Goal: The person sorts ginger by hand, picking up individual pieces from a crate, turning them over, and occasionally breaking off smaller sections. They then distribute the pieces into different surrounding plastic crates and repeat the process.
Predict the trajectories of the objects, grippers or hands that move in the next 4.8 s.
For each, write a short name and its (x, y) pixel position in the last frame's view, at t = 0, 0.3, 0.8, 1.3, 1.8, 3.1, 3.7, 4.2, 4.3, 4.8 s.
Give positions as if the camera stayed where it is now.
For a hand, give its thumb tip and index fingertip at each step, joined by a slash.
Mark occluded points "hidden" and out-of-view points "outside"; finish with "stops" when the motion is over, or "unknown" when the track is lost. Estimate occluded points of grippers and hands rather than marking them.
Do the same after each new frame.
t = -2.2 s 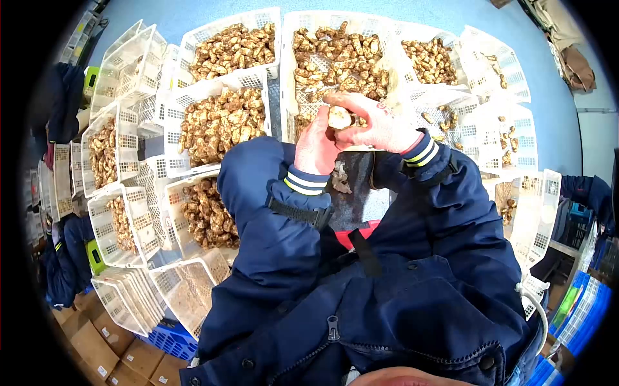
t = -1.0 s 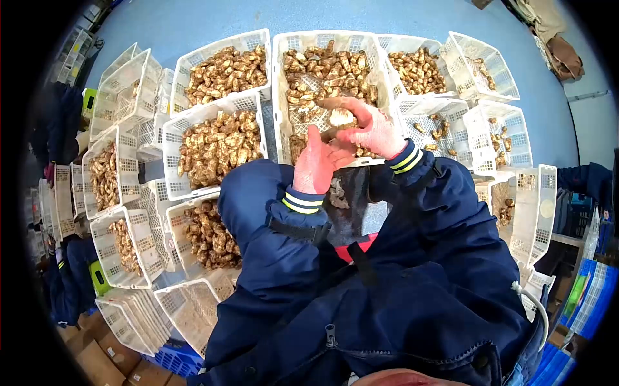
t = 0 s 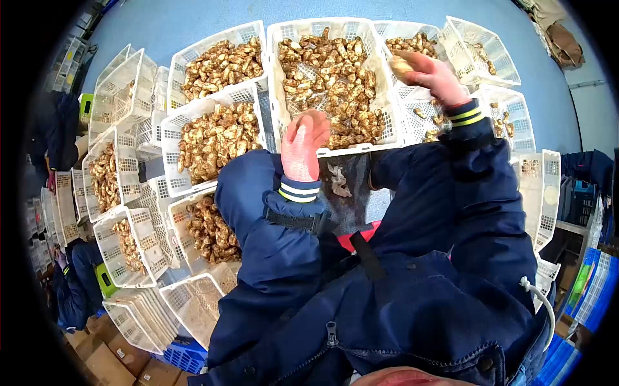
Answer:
long pale ginger piece: hidden hidden hidden (336, 39) (341, 79) (345, 100) (337, 46) hidden hidden hidden
ginger piece with pale tip: hidden hidden hidden hidden hidden hidden hidden (299, 54) (299, 53) (315, 62)
left hand: (305, 117)/(312, 109) (318, 118)/(326, 113) (316, 115)/(327, 112) (308, 104)/(321, 100) (319, 116)/(338, 109) (326, 121)/(327, 108) (303, 116)/(312, 109) (304, 116)/(313, 110) (305, 114)/(315, 108) (308, 114)/(307, 102)
right hand: (406, 73)/(399, 56) (483, 150)/(483, 149) (364, 36)/(366, 32) (333, 35)/(339, 32) (363, 58)/(347, 50) (358, 96)/(342, 72) (332, 41)/(329, 39) (295, 51)/(299, 41) (296, 49)/(300, 42) (328, 59)/(328, 60)

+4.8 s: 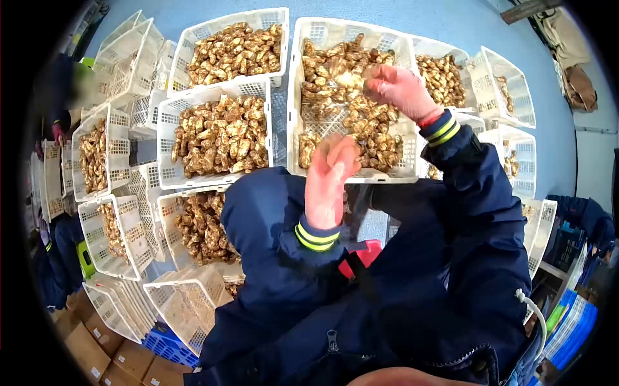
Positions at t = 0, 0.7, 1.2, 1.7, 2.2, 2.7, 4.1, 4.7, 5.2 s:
ginger piece with pale tip: (352, 81) (357, 149) (380, 135) (408, 140) (315, 33) (308, 48) (308, 48) (308, 48) hidden
slender brown ginger piece: hidden hidden hidden hidden hidden hidden (335, 47) (337, 58) (352, 80)
left hand: (344, 156)/(339, 133) (348, 161)/(348, 139) (346, 152)/(355, 141) (351, 155)/(356, 147) (344, 156)/(355, 147) (325, 148)/(339, 137) (345, 152)/(359, 146) (355, 161)/(366, 154) (349, 157)/(357, 154)
right hand: (370, 82)/(368, 82) (405, 164)/(399, 142) (401, 149)/(387, 117) (425, 159)/(401, 129) (345, 39)/(344, 31) (333, 49)/(327, 39) (331, 48)/(331, 41) (349, 51)/(332, 39) (354, 80)/(342, 65)

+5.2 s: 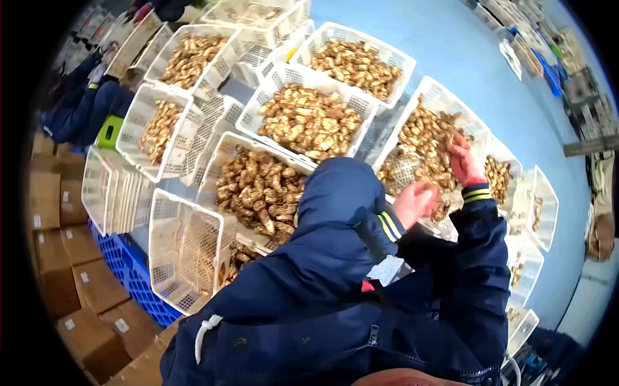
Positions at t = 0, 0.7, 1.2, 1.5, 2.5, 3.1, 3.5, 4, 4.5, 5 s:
slender brown ginger piece: (451, 141) (436, 137) (528, 250) (520, 339) hidden hidden hidden hidden hidden hidden
long curved ginger piece: hidden hidden hidden hidden (422, 104) (451, 118) (472, 193) (460, 189) (450, 196) (453, 191)
left hand: (431, 187)/(436, 189) (429, 180)/(435, 182) (424, 180)/(428, 178) (423, 176)/(421, 175) (429, 168)/(434, 174) (436, 177)/(441, 183) (442, 184)/(451, 198) (441, 193)/(447, 189) (433, 188)/(443, 197) (434, 188)/(437, 181)
right hand: (453, 142)/(449, 128) (444, 139)/(441, 125) (536, 248)/(534, 244) (523, 340)/(523, 337) (420, 99)/(426, 98) (464, 119)/(459, 113) (493, 201)/(481, 169) (468, 191)/(470, 165) (457, 193)/(455, 167) (464, 192)/(462, 166)

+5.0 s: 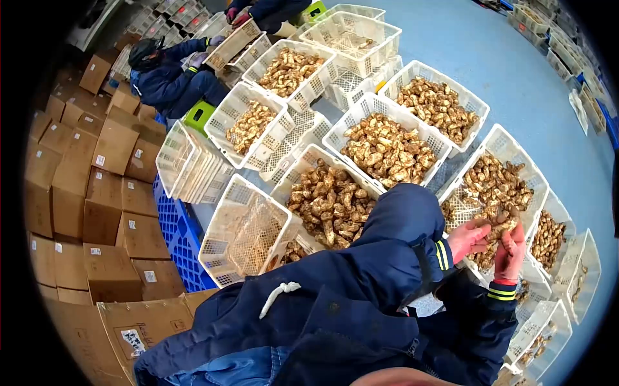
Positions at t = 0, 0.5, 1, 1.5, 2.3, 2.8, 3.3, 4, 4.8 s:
long curved ginger piece: (499, 230) (503, 221) (501, 220) (509, 225) (507, 231) (503, 228) (477, 187) hidden hidden
left hand: (484, 225)/(488, 220) (484, 218)/(488, 213) (487, 224)/(490, 215) (482, 223)/(486, 225) (484, 225)/(488, 229) (483, 223)/(487, 227) (473, 208)/(480, 212) (456, 186)/(466, 185) (444, 176)/(456, 173)
right hand: (508, 229)/(511, 206) (515, 227)/(515, 205) (515, 229)/(513, 206) (522, 230)/(520, 212) (516, 225)/(515, 218) (507, 226)/(507, 220) (495, 189)/(491, 180) (478, 216)/(477, 211) (455, 208)/(457, 206)

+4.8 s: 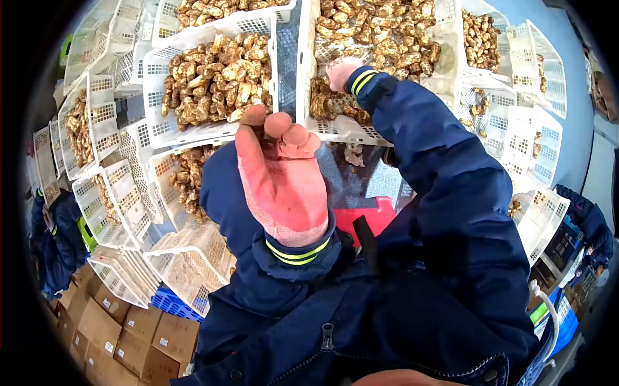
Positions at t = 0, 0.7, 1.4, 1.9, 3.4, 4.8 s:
small pale ginger piece: hidden hidden (320, 88) (406, 73) hidden hidden
left hand: (239, 141)/(256, 108) (221, 148)/(234, 115) (236, 135)/(255, 104) (341, 122)/(356, 103) (357, 125)/(374, 104) (404, 160)/(413, 138)
right hand: (333, 79)/(335, 73) (337, 85)/(338, 84) (325, 99)/(330, 91) (442, 76)/(421, 75) (526, 169)/(526, 162) (460, 159)/(464, 131)

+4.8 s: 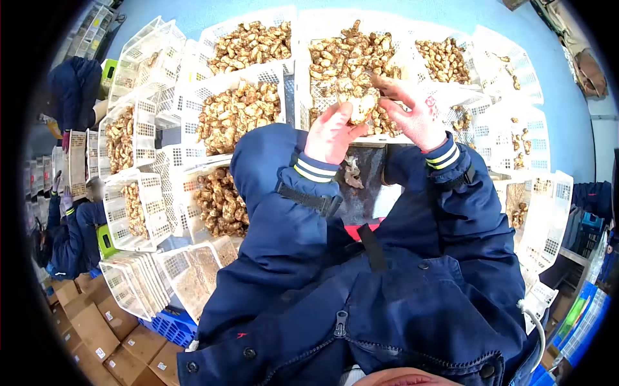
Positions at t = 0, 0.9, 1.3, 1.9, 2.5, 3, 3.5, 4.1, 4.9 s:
thick knobby ginger piece: (361, 105) (356, 101) (349, 99) (351, 94) (362, 103) (355, 101) (332, 104) (336, 111) (299, 90)
left hand: (345, 105)/(352, 97) (348, 111)/(351, 97) (348, 108)/(347, 100) (340, 104)/(343, 96) (351, 102)/(365, 102) (355, 112)/(357, 108) (307, 93)/(326, 82) (316, 99)/(328, 89) (288, 111)/(304, 102)
right hand: (384, 99)/(377, 81) (379, 85)/(370, 78) (372, 94)/(363, 83) (377, 89)/(366, 80) (380, 86)/(374, 72) (380, 87)/(371, 74) (357, 110)/(359, 110) (357, 111)/(352, 104) (313, 94)/(312, 92)

